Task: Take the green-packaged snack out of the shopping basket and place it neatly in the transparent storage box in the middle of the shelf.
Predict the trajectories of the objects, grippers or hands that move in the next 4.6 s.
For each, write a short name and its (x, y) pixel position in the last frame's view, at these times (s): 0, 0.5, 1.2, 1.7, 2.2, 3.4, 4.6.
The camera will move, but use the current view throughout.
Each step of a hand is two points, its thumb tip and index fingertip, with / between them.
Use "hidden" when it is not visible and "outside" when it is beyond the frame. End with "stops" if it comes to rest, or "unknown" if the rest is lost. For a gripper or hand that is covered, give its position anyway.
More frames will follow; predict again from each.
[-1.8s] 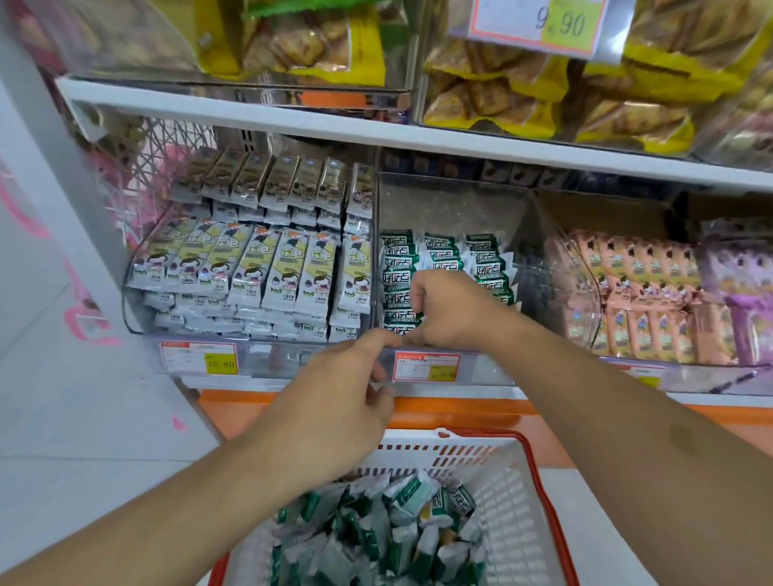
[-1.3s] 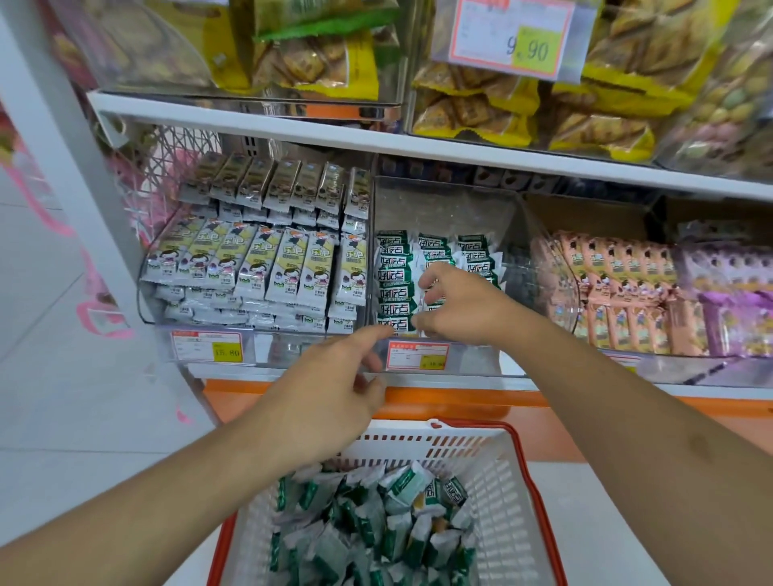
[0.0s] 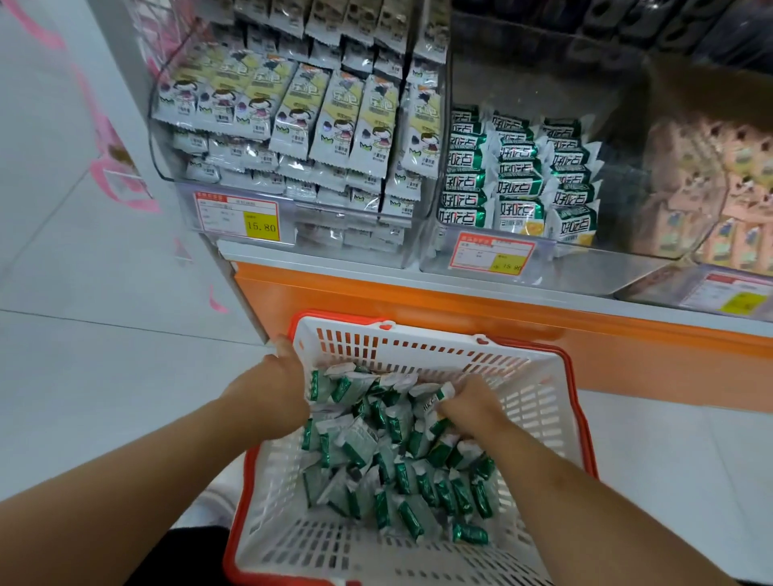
green and white snack packet: (438, 405) (469, 368) (532, 221) (514, 228) stops
green and white snack packet: hidden hidden hidden hidden hidden (444, 395) (590, 238)
left hand: (290, 397)/(282, 333) (487, 351)/(459, 354) (485, 260)/(489, 194) (484, 259)/(490, 196) (409, 326)/(411, 324) (288, 382)/(292, 374) (578, 231)/(583, 218)
right hand: (444, 411)/(441, 390) (485, 372)/(478, 339) (530, 240)/(546, 207) (524, 241)/(535, 207) (511, 285)/(533, 295) (448, 412)/(438, 371) (716, 188)/(707, 138)

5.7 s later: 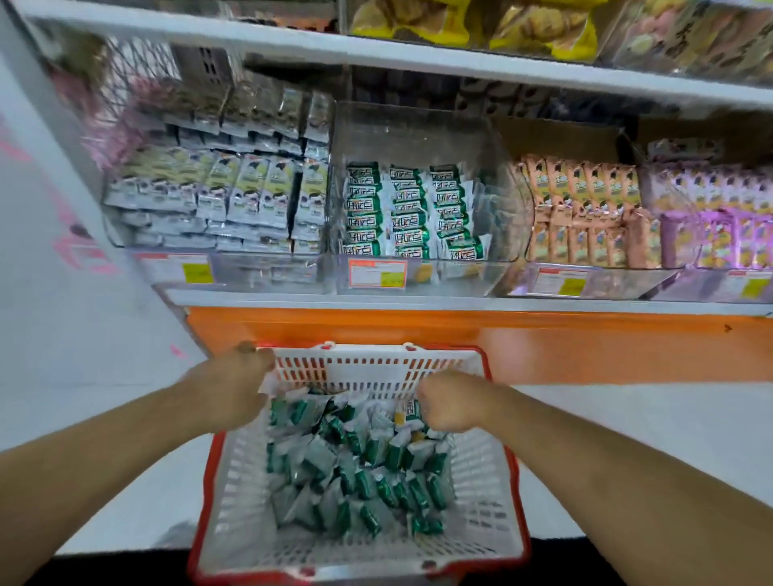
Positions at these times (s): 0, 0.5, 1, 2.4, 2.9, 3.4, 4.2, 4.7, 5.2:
green and white snack packet: hidden (399, 453) (361, 365) (362, 252) stops
green and white snack packet: hidden hidden hidden hidden hidden hidden (360, 403) (392, 296) (418, 237)
left hand: (263, 392)/(272, 369) (256, 414)/(239, 363) (362, 373)/(342, 383) (334, 282)/(344, 237) (321, 285)/(333, 254) (261, 392)/(235, 376) (260, 430)/(222, 386) (382, 306)/(367, 309) (377, 257)/(378, 242)
right hand: (441, 415)/(448, 418) (407, 447)/(414, 443) (367, 365)/(386, 355) (375, 254)/(369, 250) (371, 220)/(373, 232) (352, 418)/(356, 422) (364, 414)/(362, 378) (389, 304)/(392, 275) (414, 243)/(412, 225)

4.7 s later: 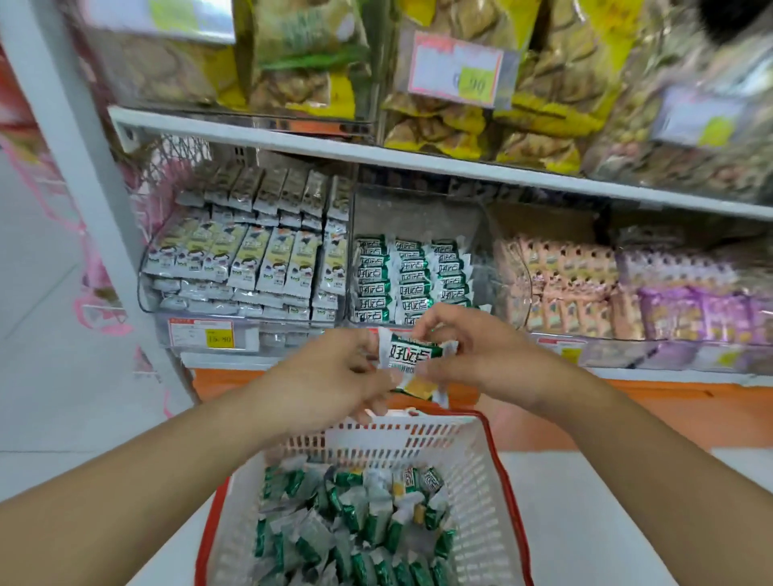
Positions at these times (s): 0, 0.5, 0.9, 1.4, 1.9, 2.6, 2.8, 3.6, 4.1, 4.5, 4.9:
green and white snack packet: (411, 364) (427, 304) (421, 320) stops
green and white snack packet: hidden (407, 473) (407, 473) (407, 473) (407, 473) (400, 481) (401, 478) (444, 401) (469, 305) (467, 328) (466, 329)
left hand: (406, 375)/(389, 376) (396, 326)/(395, 311) (392, 329)/(394, 313) (392, 332)/(392, 313) (333, 388)/(333, 392) (260, 501)/(229, 466) (258, 502)/(229, 467) (450, 379)/(450, 372) (481, 293)/(470, 282) (477, 324)/(471, 315) (477, 325)/(469, 317)
right hand: (411, 373)/(413, 345) (424, 311)/(423, 294) (428, 328)/(419, 316) (423, 326)/(413, 319) (413, 385)/(421, 394) (410, 486)/(423, 466) (404, 484)/(416, 465) (469, 407)/(449, 372) (538, 284)/(518, 261) (528, 286)/(515, 268) (528, 283)/(513, 269)

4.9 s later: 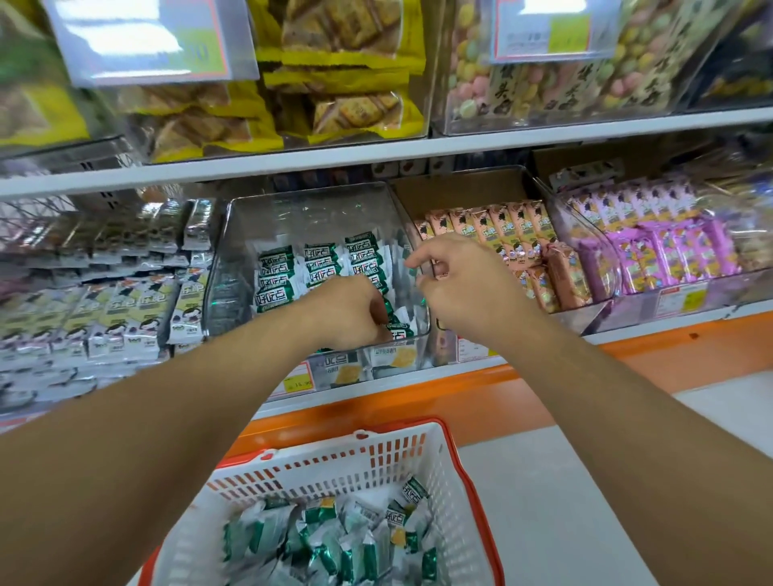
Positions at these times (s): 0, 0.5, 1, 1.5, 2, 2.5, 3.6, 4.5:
green and white snack packet: (396, 332) (395, 329) (387, 330) (387, 340) (389, 354) (391, 354) (382, 353) (382, 353)
left hand: (390, 333)/(385, 323) (387, 339)/(387, 316) (384, 344)/(371, 313) (367, 342)/(369, 318) (353, 348)/(360, 309) (334, 353)/(345, 317) outside/(135, 531) (210, 473)/(219, 455)
right hand: (427, 275)/(408, 261) (405, 288)/(384, 290) (394, 305)/(391, 306) (386, 328)/(385, 307) (381, 338)/(403, 315) (386, 336)/(364, 314) (322, 581)/(311, 537) (237, 504)/(238, 438)

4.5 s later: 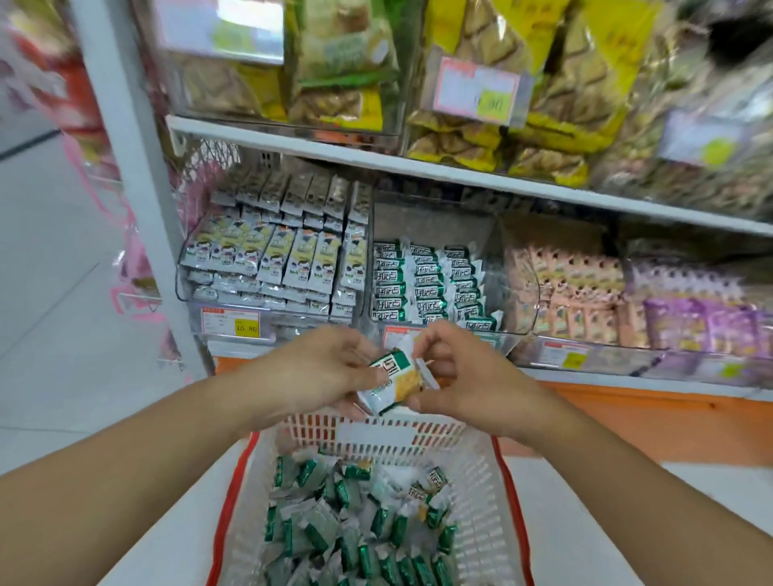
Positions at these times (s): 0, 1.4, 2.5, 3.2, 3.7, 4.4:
green and white snack packet: (391, 381) (392, 226) (392, 233) stops
green and white snack packet: hidden hidden hidden (390, 523) (379, 526) (402, 370)
left hand: (391, 378)/(388, 370) (381, 338)/(399, 287) (269, 481)/(263, 420) (292, 464)/(280, 453) (306, 475)/(288, 472) (397, 363)/(388, 343)
right hand: (403, 405)/(410, 360) (389, 234)/(413, 214) (399, 522)/(365, 481) (408, 533)/(395, 509) (394, 542)/(390, 517) (404, 397)/(404, 345)

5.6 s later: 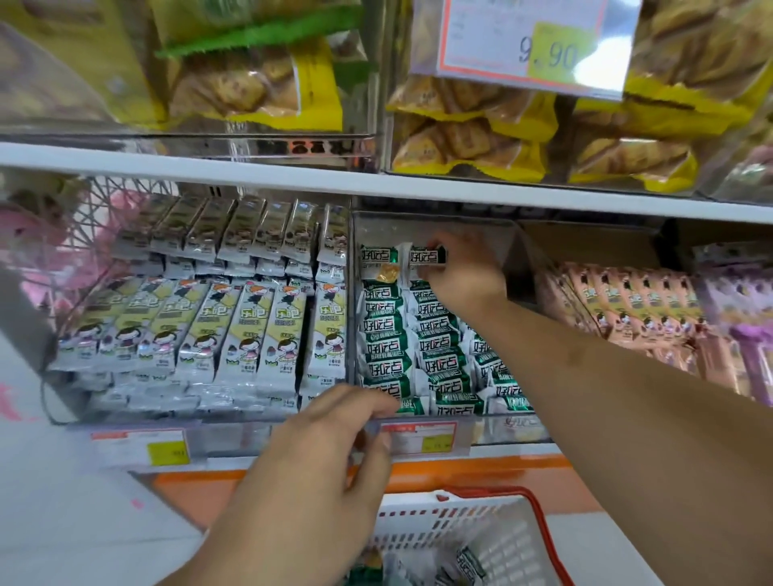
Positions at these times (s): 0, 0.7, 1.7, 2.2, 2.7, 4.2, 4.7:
green and white snack packet: hidden hidden outside (449, 541) (510, 308) (478, 270) (478, 270)
left hand: (397, 431)/(416, 403) (347, 517)/(355, 515) outside (428, 554)/(423, 529) (517, 304)/(495, 284) (421, 492)/(435, 486) outside/(233, 553)
right hand: (420, 269)/(429, 248) (432, 505)/(440, 481) outside (460, 566)/(444, 491) (583, 343)/(589, 282) (536, 475)/(539, 401) outside

